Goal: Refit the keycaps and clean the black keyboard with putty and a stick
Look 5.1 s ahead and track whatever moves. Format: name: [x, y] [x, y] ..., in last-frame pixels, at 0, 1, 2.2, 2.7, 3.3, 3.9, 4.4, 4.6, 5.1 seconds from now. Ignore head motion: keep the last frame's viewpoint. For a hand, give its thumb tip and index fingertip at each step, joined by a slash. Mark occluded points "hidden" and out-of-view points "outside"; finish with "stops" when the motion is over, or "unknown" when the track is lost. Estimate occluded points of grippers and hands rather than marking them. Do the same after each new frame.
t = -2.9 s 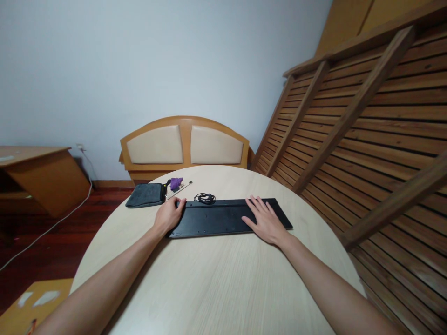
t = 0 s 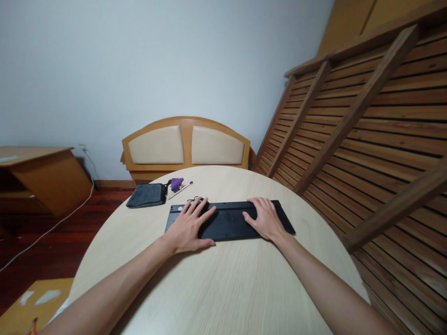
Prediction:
black keyboard: [230, 221] [231, 219] [236, 208] [244, 205] [240, 219] [248, 239] [256, 243] [253, 240] [238, 244]
coiled black keyboard cable: [198, 199] [198, 199] [207, 192] [229, 209] [260, 247] [287, 265] [283, 237] [273, 227] [254, 207]
left hand: [215, 244]/[217, 208] [191, 200]/[185, 205] [207, 217]/[200, 209] [216, 236]/[218, 234] [229, 282]/[233, 257] [219, 262]/[233, 235] [230, 279]/[246, 254] [232, 277]/[248, 257] [222, 278]/[228, 220]
right hand: [245, 212]/[246, 202] [251, 206]/[249, 197] [261, 198]/[262, 189] [263, 198]/[270, 192] [258, 207]/[260, 201] [253, 224]/[243, 212] [252, 222]/[232, 217] [247, 221]/[225, 217] [227, 225]/[212, 216]

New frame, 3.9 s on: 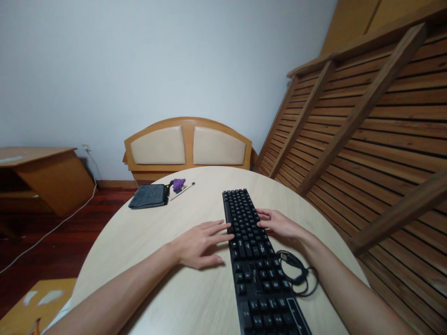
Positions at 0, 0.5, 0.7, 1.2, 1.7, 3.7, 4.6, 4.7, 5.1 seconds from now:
black keyboard: [251, 242] [260, 246] [256, 242] [241, 247] [241, 247] [239, 241] stops
coiled black keyboard cable: [294, 272] [290, 242] [280, 232] [259, 210] [253, 213] [268, 211] [267, 208] [267, 207] [262, 208]
left hand: [222, 265]/[236, 238] [233, 283]/[249, 257] [235, 281]/[252, 261] [225, 282]/[231, 222] [223, 283]/[231, 222] [212, 270]/[222, 221] stops
right hand: [256, 226]/[246, 214] [255, 224]/[235, 219] [250, 223]/[227, 219] [230, 227]/[214, 218] [256, 216]/[248, 211] [263, 199]/[263, 201] [265, 201]/[263, 202] [267, 205]/[261, 202] [266, 214]/[257, 204]

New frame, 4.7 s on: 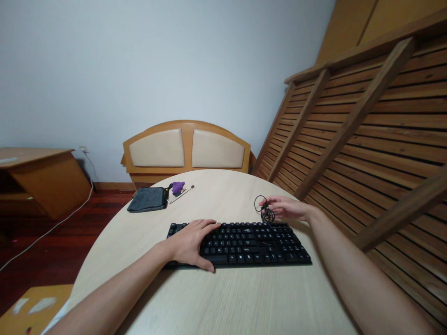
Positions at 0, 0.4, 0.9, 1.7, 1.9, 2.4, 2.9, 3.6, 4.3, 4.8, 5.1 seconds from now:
black keyboard: [239, 245] [239, 245] [239, 245] [239, 245] [239, 245] [239, 245] [236, 238] [235, 231] [240, 226] stops
coiled black keyboard cable: [266, 211] [262, 212] [260, 212] [258, 209] [260, 210] [259, 210] [253, 205] [258, 201] stops
left hand: [213, 275]/[223, 225] [212, 275]/[222, 225] [213, 274]/[223, 225] [213, 274]/[222, 225] [213, 274]/[222, 225] [213, 274]/[221, 226] [219, 265]/[221, 224] [217, 238]/[214, 214] [187, 190]/[183, 187] [182, 188]/[177, 193] [179, 185]/[178, 190]
right hand: [267, 208]/[261, 205] [266, 217]/[256, 207] [254, 210]/[262, 207] [254, 206]/[261, 205] [257, 204]/[255, 199] [260, 202]/[255, 200] [247, 207]/[247, 200] [244, 210]/[252, 201] [239, 213]/[244, 202] [235, 218]/[240, 207] [235, 218]/[240, 208]

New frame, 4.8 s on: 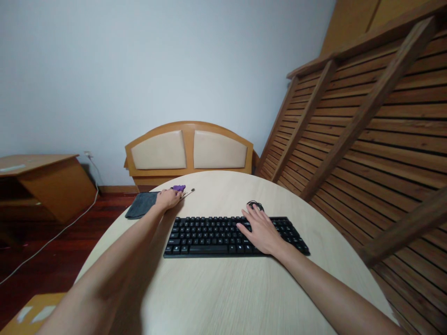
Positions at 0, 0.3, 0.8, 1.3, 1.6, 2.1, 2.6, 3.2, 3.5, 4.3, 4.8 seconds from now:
black keyboard: [235, 236] [235, 236] [235, 236] [235, 236] [235, 236] [235, 236] [235, 236] [235, 236] [245, 253] stops
purple cleaning putty: [179, 188] [180, 188] [176, 183] [192, 234] [188, 236] [191, 236] [186, 230] [191, 231] [191, 232] [192, 234] [188, 221]
left hand: [182, 191]/[177, 196] [178, 189]/[177, 194] [174, 187]/[174, 186] [193, 214]/[190, 217] [196, 219]/[192, 211] [199, 230]/[186, 225] [184, 223]/[184, 222] [187, 224]/[194, 223] [187, 223]/[193, 222] [199, 231]/[198, 229] [184, 222]/[194, 217]
right hand: [237, 224]/[242, 211] [237, 224]/[242, 212] [237, 225]/[241, 216] [250, 228]/[253, 222] stops

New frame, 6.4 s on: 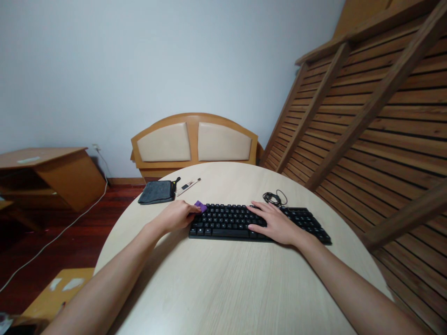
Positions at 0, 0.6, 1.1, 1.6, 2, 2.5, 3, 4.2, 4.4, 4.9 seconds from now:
purple cleaning putty: [200, 207] [199, 218] [203, 213] [207, 215] [198, 217] [199, 219] [190, 233] [201, 214] [199, 216] [200, 203]
left hand: [191, 216]/[203, 213] [192, 222]/[202, 222] [192, 220]/[207, 220] [200, 224]/[207, 224] [191, 219]/[196, 221] [194, 224]/[200, 224] [192, 228]/[197, 227] [194, 219]/[203, 219] [194, 217]/[202, 218] [196, 210]/[203, 207]

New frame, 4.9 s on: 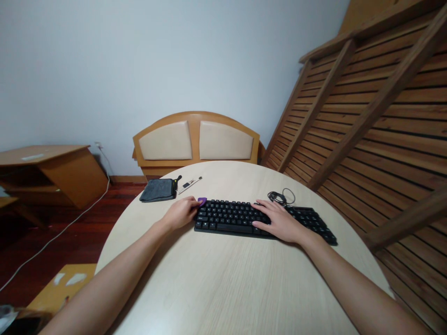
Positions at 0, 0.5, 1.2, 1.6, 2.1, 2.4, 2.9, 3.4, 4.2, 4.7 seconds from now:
purple cleaning putty: [201, 201] [200, 214] [204, 201] [206, 203] [209, 200] [208, 206] [208, 218] [213, 198] [210, 216] [203, 203]
left hand: [197, 208]/[205, 206] [194, 221]/[197, 223] [198, 202]/[202, 200] [203, 205]/[208, 204] [209, 207]/[213, 206] [204, 213]/[209, 215] [201, 220]/[208, 221] [210, 200]/[212, 199] [207, 223]/[213, 227] [199, 200]/[204, 199]

